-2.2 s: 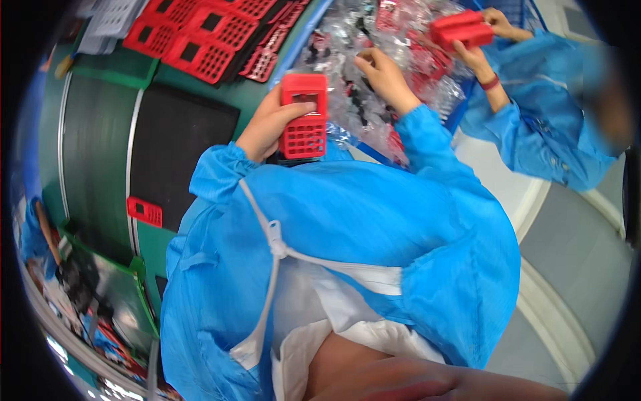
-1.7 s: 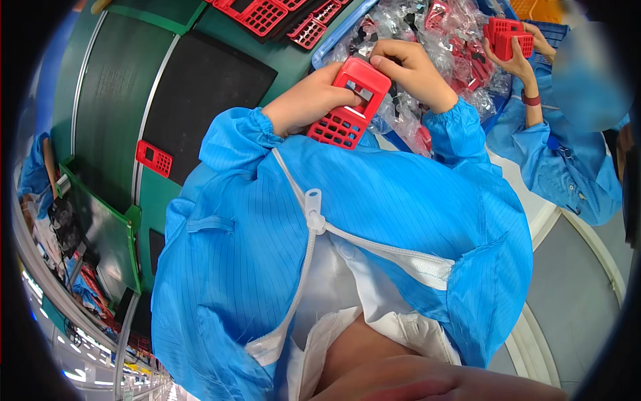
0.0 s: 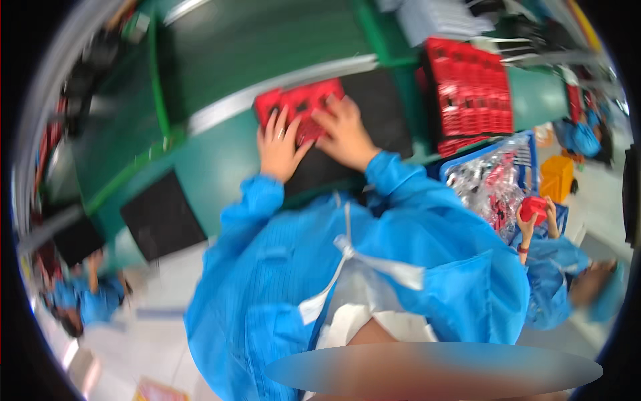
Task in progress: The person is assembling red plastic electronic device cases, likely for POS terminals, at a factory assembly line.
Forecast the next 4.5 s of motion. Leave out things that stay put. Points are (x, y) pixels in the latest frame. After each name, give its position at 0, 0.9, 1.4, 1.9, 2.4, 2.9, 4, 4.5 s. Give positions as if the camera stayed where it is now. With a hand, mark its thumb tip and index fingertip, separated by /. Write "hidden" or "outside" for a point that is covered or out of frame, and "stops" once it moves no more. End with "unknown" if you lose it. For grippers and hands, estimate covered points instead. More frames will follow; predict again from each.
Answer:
red plastic case shell: (268, 106) (271, 121) stops
red plastic case shell: (294, 110) (321, 113) (313, 115) (306, 117) (300, 119) stops
red plastic case shell: (322, 105) (330, 116) (326, 113) stops
red plastic case shell: hidden hidden (532, 29) (456, 37) (359, 96) (356, 103) stops
red plastic case shell: hidden hidden hidden hidden hidden (464, 207) (386, 113) (374, 100)
red plastic case shell: hidden hidden hidden hidden hidden (434, 179) (271, 147) (287, 173)
left hand: (309, 142)/(298, 118) (366, 124)/(369, 99) (527, 14)/outside (444, 25)/(438, 5) (360, 110)/(348, 89) (441, 174)/(441, 169) (265, 146)/(255, 135) (278, 173)/(262, 157)

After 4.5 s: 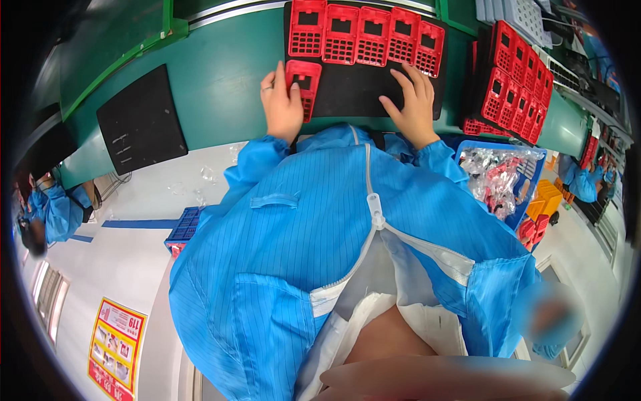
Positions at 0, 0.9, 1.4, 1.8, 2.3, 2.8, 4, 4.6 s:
red plastic case shell: hidden hidden hidden (457, 197) (459, 197) (473, 189) (508, 200) (528, 208)
clear plastic bag: hidden hidden (452, 188) (477, 200) (478, 193) (470, 189) hidden hidden
left hand: (293, 86)/(279, 63) (371, 113)/(384, 85) (421, 153)/(435, 138) (464, 196)/(465, 178) (464, 207)/(462, 187) (471, 196)/(465, 180) (505, 214)/(504, 186) (521, 220)/(534, 183)
right hand: (387, 97)/(398, 70) (436, 167)/(457, 163) (448, 189)/(453, 195) (467, 199)/(460, 195) (482, 191)/(475, 189) (458, 190)/(466, 196) (472, 211)/(468, 205) (499, 207)/(492, 196)

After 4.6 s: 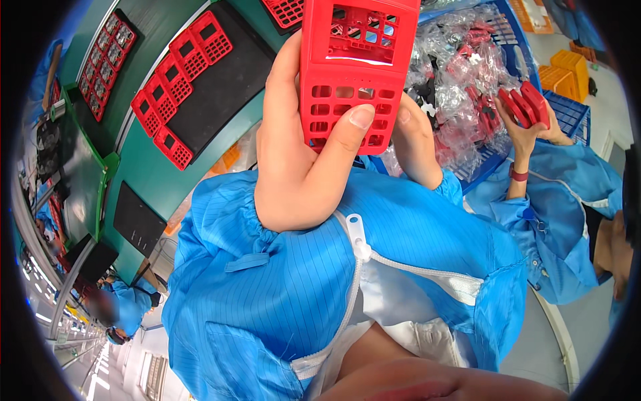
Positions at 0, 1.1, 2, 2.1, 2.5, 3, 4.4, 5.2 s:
red plastic case shell: (356, 75) (210, 122) (203, 130) (190, 133) (196, 130) (194, 127) (191, 130) (184, 125)
red plastic case shell: hidden (230, 90) (227, 93) (220, 95) (221, 100) (228, 97) (214, 116) (199, 107)
red plastic case shell: hidden hidden (250, 52) (250, 52) (250, 52) (250, 52) (250, 52) (243, 79)
left hand: (361, 109)/(307, 32) (223, 151)/(205, 122) (219, 147)/(198, 127) (210, 147)/(187, 131) (212, 152)/(191, 132) (210, 151)/(189, 130) (182, 115)/(171, 99) (229, 84)/(243, 84)
right hand: (394, 107)/(372, 100) (243, 118)/(230, 97) (232, 128)/(226, 115) (219, 131)/(215, 114) (230, 118)/(220, 108) (222, 121)/(221, 111) (181, 115)/(170, 98) (256, 92)/(264, 89)

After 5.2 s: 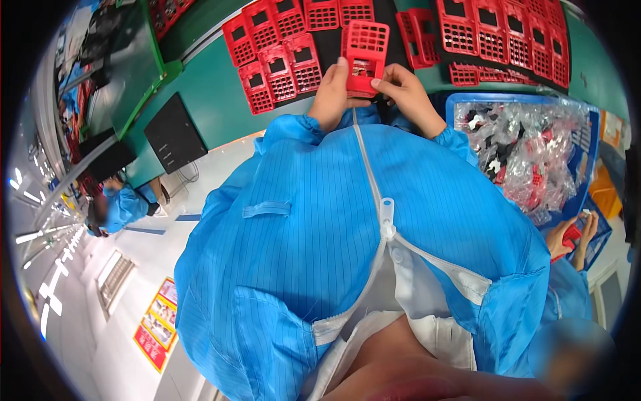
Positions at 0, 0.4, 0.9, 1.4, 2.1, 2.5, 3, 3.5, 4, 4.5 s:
red plastic case shell: (239, 41) (239, 41) (239, 41) (239, 41) (239, 41) (227, 45) outside outside stops
red plastic case shell: (262, 26) (262, 26) (262, 26) (262, 26) (262, 26) (252, 29) outside outside stops
red plastic case shell: (288, 15) (288, 15) (288, 15) (288, 15) (288, 15) (278, 18) outside hidden hidden hidden
red plastic case shell: (320, 10) (320, 10) (320, 10) (320, 10) (320, 10) (303, 9) outside hidden hidden hidden
red plastic case shell: (356, 7) (356, 7) (356, 7) (356, 7) (356, 7) outside outside hidden hidden hidden
red plastic case shell: (256, 88) (256, 88) (256, 88) (256, 88) (256, 88) (243, 95) (352, 22) (458, 22) stops
red plastic case shell: (278, 74) (278, 74) (278, 74) (278, 74) (278, 74) (268, 81) (406, 13) (495, 25) stops
red plastic case shell: (303, 63) (303, 63) (303, 63) (303, 63) (303, 63) (295, 70) (456, 19) (523, 34) stops
red plastic case shell: (363, 60) (313, 66) (349, 67) (347, 54) (347, 54) (332, 61) (495, 34) (548, 48) stops
red plastic case shell: (368, 52) (377, 63) (388, 54) (381, 51) (381, 51) (365, 56) (533, 51) (569, 62) stops
black foam mat: (324, 46) (324, 46) (324, 46) (324, 46) (320, 33) (305, 39) outside (519, 3) stops
red plastic case shell: (408, 40) (408, 40) (408, 40) (408, 40) (408, 40) (408, 40) (408, 40) (408, 40) (414, 58) (421, 57)
left hand: (349, 60)/(359, 64) (301, 75)/(305, 64) (352, 99)/(337, 53) (299, 71)/(287, 53) (246, 64)/(253, 59) (223, 71)/(231, 63) outside (379, 29)/(373, 12) (429, 28)/(417, 23) (436, 20)/(417, 18)
right hand: (373, 82)/(379, 81) (398, 58)/(391, 52) (379, 86)/(368, 62) (405, 72)/(415, 49) (373, 35)/(403, 18) (377, 14)/(386, 11) (553, 17)/(545, 11) (480, 71)/(472, 57) (414, 70)/(427, 44) (414, 72)/(432, 48)

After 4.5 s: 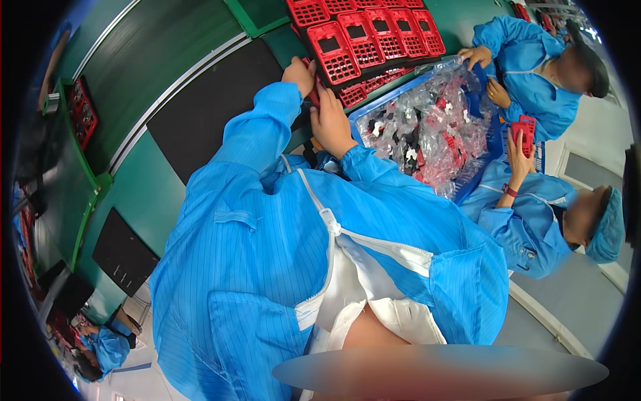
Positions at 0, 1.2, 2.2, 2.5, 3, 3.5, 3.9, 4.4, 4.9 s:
red plastic case shell: (309, 68) (197, 131) (157, 134) (164, 135) stops
red plastic case shell: (314, 94) (253, 100) (181, 117) stops
red plastic case shell: hidden hidden hidden hidden hidden (440, 120) (404, 149) (411, 131) (406, 142)
red plastic case shell: hidden hidden hidden hidden hidden hidden (399, 156) (410, 144) (419, 141)
clear plastic bag: hidden hidden hidden hidden (446, 116) (440, 118) (408, 144) (413, 134) (399, 131)
left hand: (315, 60)/(300, 65) (200, 154)/(195, 132) (187, 158)/(179, 143) (266, 174)/(272, 164) (370, 172)/(368, 167) (408, 174)/(416, 156) (402, 126)/(399, 117) (396, 120)/(392, 116) (403, 120)/(401, 120)
right hand: (313, 110)/(320, 83) (264, 130)/(258, 99) (217, 163)/(212, 141) (359, 170)/(361, 165) (437, 125)/(442, 122) (431, 120)/(449, 118) (421, 145)/(427, 139) (446, 138)/(437, 140) (416, 140)/(406, 137)

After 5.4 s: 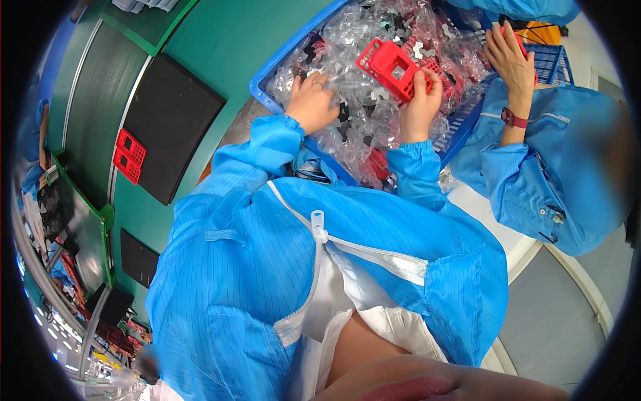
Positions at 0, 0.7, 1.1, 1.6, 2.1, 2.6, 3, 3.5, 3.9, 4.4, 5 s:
red plastic case shell: (393, 69) (331, 86) (306, 113) (177, 193) (103, 240) (87, 255) (82, 263) (93, 233) (93, 207) (105, 236) (171, 73)
red plastic case shell: (379, 68) (286, 84) (257, 120) (154, 195) (107, 245) (90, 257) (84, 264) (92, 234) (104, 235) (88, 237) (147, 116)
left hand: (331, 109)/(332, 91) (277, 56)/(322, 43) (215, 76)/(290, 48) (113, 166)/(151, 122) (80, 234)/(76, 202) (74, 252)/(68, 229) (65, 262)/(58, 222) (76, 263)/(74, 201) (92, 240)/(89, 211) (89, 255)/(76, 225) (154, 131)/(152, 117)
right hand: (423, 73)/(422, 71) (327, 132)/(327, 120) (374, 107)/(389, 108) (243, 178)/(257, 184) (149, 262)/(151, 253) (174, 229)/(181, 231) (244, 115)/(253, 100) (140, 256)/(76, 197) (117, 256)/(91, 169) (139, 294)/(97, 195) (161, 87)/(173, 73)

